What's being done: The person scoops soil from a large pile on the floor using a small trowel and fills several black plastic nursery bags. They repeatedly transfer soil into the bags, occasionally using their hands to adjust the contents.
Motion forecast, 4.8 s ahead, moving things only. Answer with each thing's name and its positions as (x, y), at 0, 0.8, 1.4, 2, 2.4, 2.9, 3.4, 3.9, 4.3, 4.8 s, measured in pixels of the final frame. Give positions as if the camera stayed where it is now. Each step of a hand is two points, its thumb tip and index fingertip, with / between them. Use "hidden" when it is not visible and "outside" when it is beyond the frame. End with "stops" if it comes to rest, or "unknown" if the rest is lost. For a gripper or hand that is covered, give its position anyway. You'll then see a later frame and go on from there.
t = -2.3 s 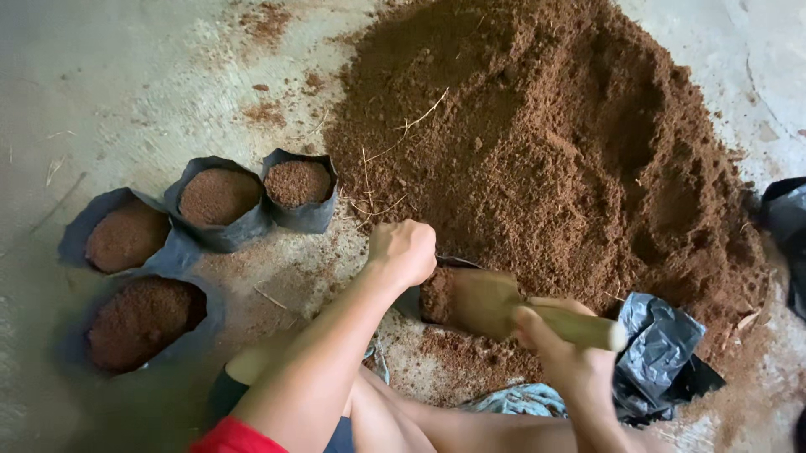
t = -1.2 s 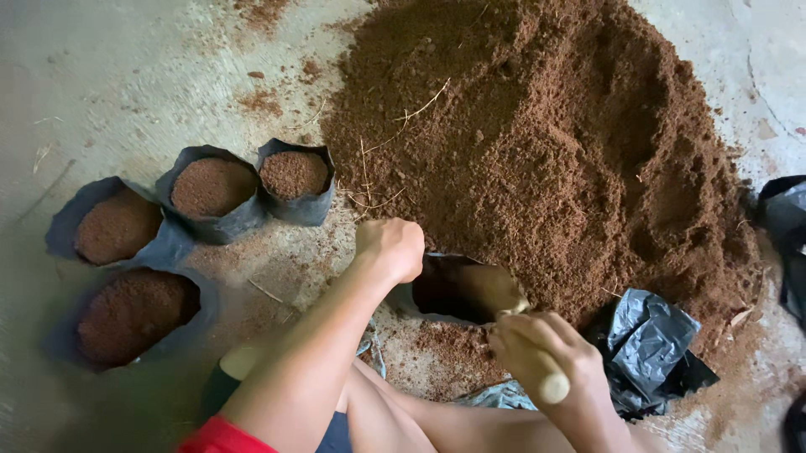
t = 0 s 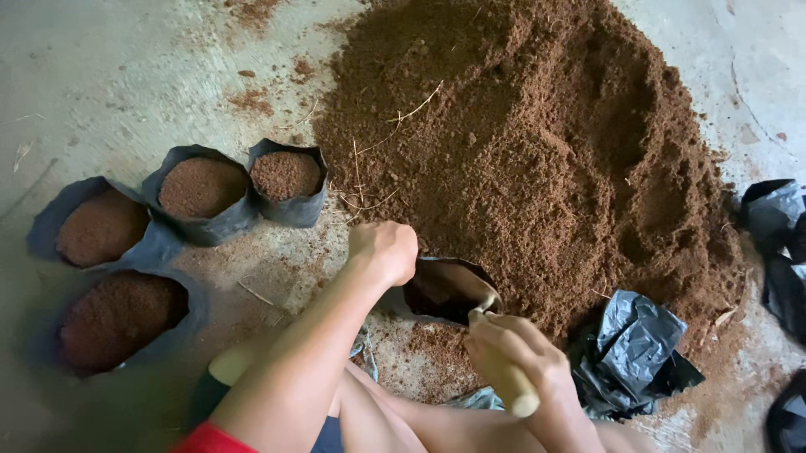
small trowel with wooden handle: (486, 330) (699, 286) (679, 293) (628, 297) (660, 306) (658, 304) (672, 314) (588, 317) (551, 313) (532, 329)
left hand: (393, 259)/(395, 269) (413, 266)/(394, 272) (449, 241)/(447, 207) (442, 233)/(413, 272) (428, 262)/(398, 279) (423, 269)/(398, 273) (427, 269)/(398, 273) (420, 258)/(407, 267) (412, 245)/(411, 256) (413, 253)/(407, 258)
right hand: (485, 359)/(476, 328) (730, 297)/(746, 291) (709, 303)/(727, 312) (658, 293)/(667, 300) (669, 297)/(684, 300) (675, 302)/(679, 300) (701, 314)/(703, 323) (636, 318)/(635, 329) (578, 319)/(587, 315) (526, 343)/(538, 332)

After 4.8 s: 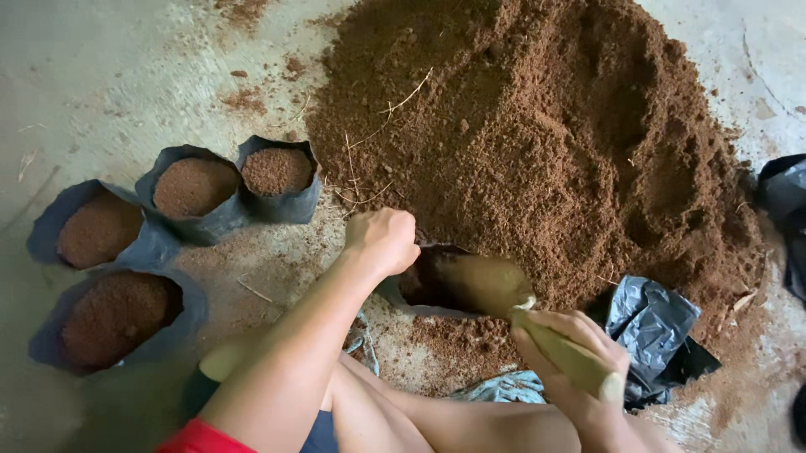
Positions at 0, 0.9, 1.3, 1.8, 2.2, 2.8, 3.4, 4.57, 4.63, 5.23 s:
small trowel with wooden handle: (523, 315) (454, 321) (464, 323) (461, 311) (454, 340) (481, 299) (486, 306) (596, 329) (599, 328) (623, 332)
left hand: (404, 243)/(399, 249) (384, 259)/(383, 265) (381, 257)/(383, 265) (382, 259)/(383, 263) (385, 263)/(380, 266) (385, 260)/(386, 263) (386, 260)/(387, 262) (354, 389)/(346, 375) (350, 367)/(345, 361) (380, 335)/(331, 288)
right hand: (517, 330)/(528, 317) (454, 357)/(442, 333) (477, 373)/(458, 340) (466, 350)/(452, 323) (457, 416)/(442, 349) (474, 306)/(478, 297) (470, 320)/(478, 304) (648, 350)/(668, 354) (650, 350)/(671, 357) (677, 362)/(700, 366)

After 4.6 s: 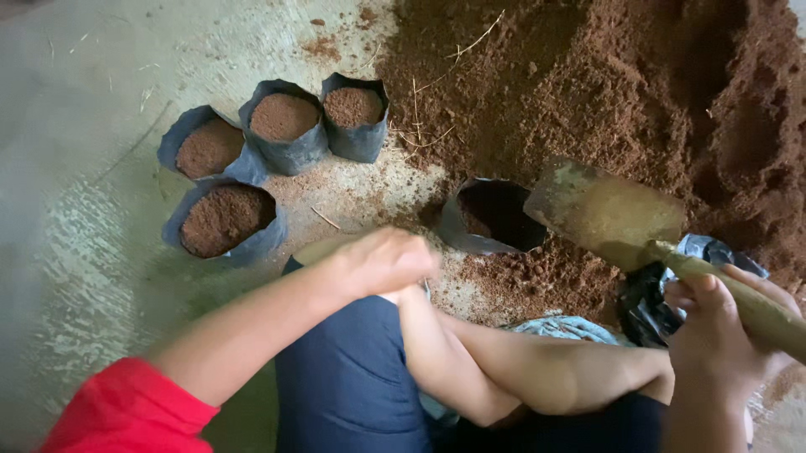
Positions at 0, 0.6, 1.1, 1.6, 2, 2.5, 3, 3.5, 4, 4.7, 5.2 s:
small trowel with wooden handle: (655, 253) (680, 256) (725, 233) (552, 234) (535, 227) (531, 233) (555, 229) (736, 208) (683, 209) (691, 214) (615, 233)
black plastic nursery bag: (491, 216) (491, 216) (491, 216) (493, 214) (493, 213) (494, 213) (495, 213) (498, 210) (502, 206) (503, 203) (488, 209)
left hand: (410, 277)/(407, 269) (441, 247)/(398, 205) (520, 306)/(486, 295) (475, 194)/(449, 189) (464, 183)/(446, 192) (448, 184)/(447, 194) (453, 182)/(450, 193) (454, 181)/(450, 194) (469, 177)/(454, 176) (479, 177)/(453, 180) (454, 177)/(453, 187)
right hand: (707, 271)/(729, 280) (735, 281)/(760, 289) (739, 251)/(766, 249) (557, 267)/(540, 242) (534, 258)/(523, 236) (534, 297)/(515, 255) (551, 256)/(549, 244) (761, 219)/(781, 222) (706, 206)/(716, 215) (735, 224)/(733, 236) (661, 243)/(668, 242)

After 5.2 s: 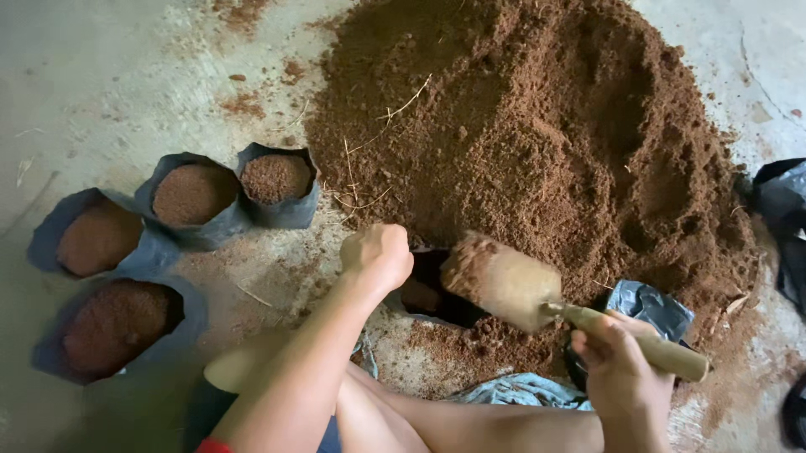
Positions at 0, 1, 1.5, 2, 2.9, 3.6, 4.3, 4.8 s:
small trowel with wooden handle: (557, 310) (475, 307) (483, 303) (489, 305) (452, 308) (639, 281) (662, 293) (639, 291)
black plastic nursery bag: (431, 288) (431, 287) (422, 286) (432, 286) (430, 286) (441, 288) (448, 288) (448, 288)
left hand: (392, 256)/(393, 265) (383, 276)/(378, 282) (379, 279)/(374, 289) (385, 284)/(383, 285) (386, 280)/(381, 282) (388, 275)/(379, 284) (390, 252)/(385, 277) (401, 257)/(397, 268)
right hand: (601, 322)/(606, 319) (474, 344)/(463, 318) (477, 314)/(494, 300) (467, 309)/(487, 303) (461, 346)/(444, 323) (665, 327)/(684, 307) (691, 291)/(704, 298) (666, 286)/(670, 295)

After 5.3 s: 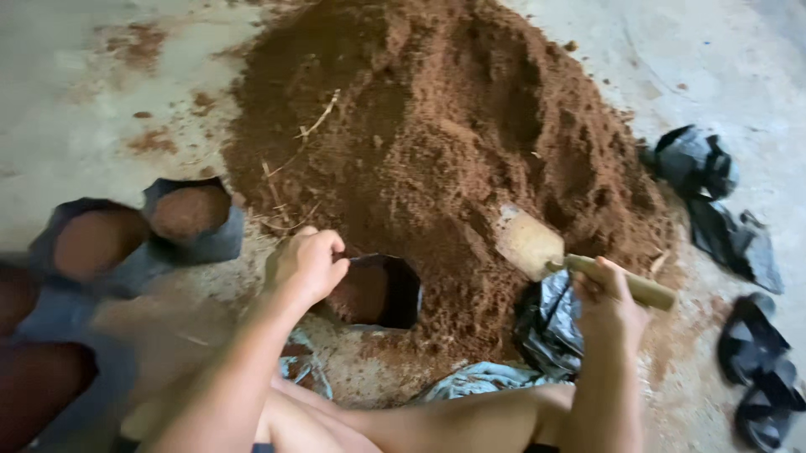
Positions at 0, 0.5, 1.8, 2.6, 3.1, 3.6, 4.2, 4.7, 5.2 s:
small trowel with wooden handle: (564, 262) (497, 282) (406, 309) (401, 316) (399, 340) (391, 326) (452, 290) (576, 254) (560, 253)
black plastic nursery bag: (375, 292) (360, 294) (357, 298) (364, 296) (363, 297) (360, 297) (357, 298) (372, 295) (381, 296)
left hand: (347, 264)/(341, 254) (335, 259)/(339, 276) (330, 266)/(321, 283) (316, 283)/(316, 292) (323, 277)/(321, 288) (321, 273)/(322, 288) (320, 271)/(318, 285) (329, 268)/(327, 293) (335, 274)/(328, 296)
right hand: (599, 256)/(607, 270) (531, 276)/(534, 272) (404, 312)/(407, 309) (419, 357)/(395, 338) (420, 386)/(391, 354) (398, 364)/(383, 339) (451, 311)/(468, 283) (595, 254)/(612, 255) (576, 248)/(590, 251)

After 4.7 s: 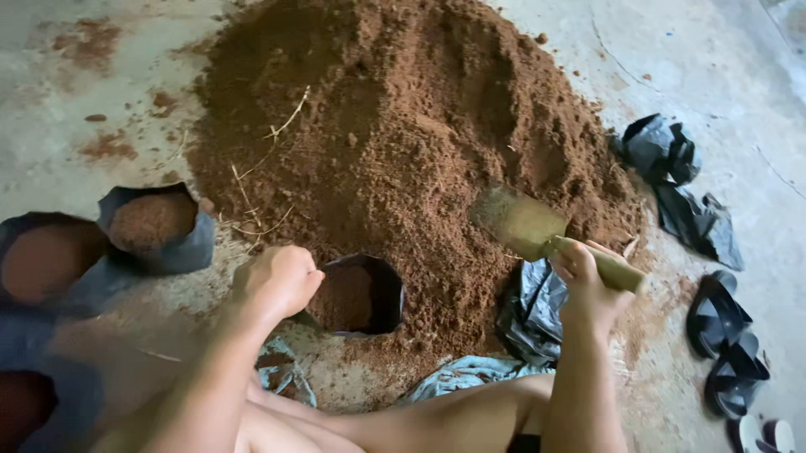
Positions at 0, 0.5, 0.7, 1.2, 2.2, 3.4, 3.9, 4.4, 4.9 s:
small trowel with wooden handle: (555, 243) (540, 243) (537, 240) (520, 239) (484, 284) (407, 297) (401, 308) (392, 316) (384, 314)
right hand: (573, 242)/(590, 243) (555, 237)/(568, 240) (551, 236)/(563, 239) (542, 238)/(546, 243) (523, 270)/(524, 271) (410, 296)/(418, 288) (399, 317)/(407, 302) (415, 352)/(387, 332) (401, 348)/(380, 335)

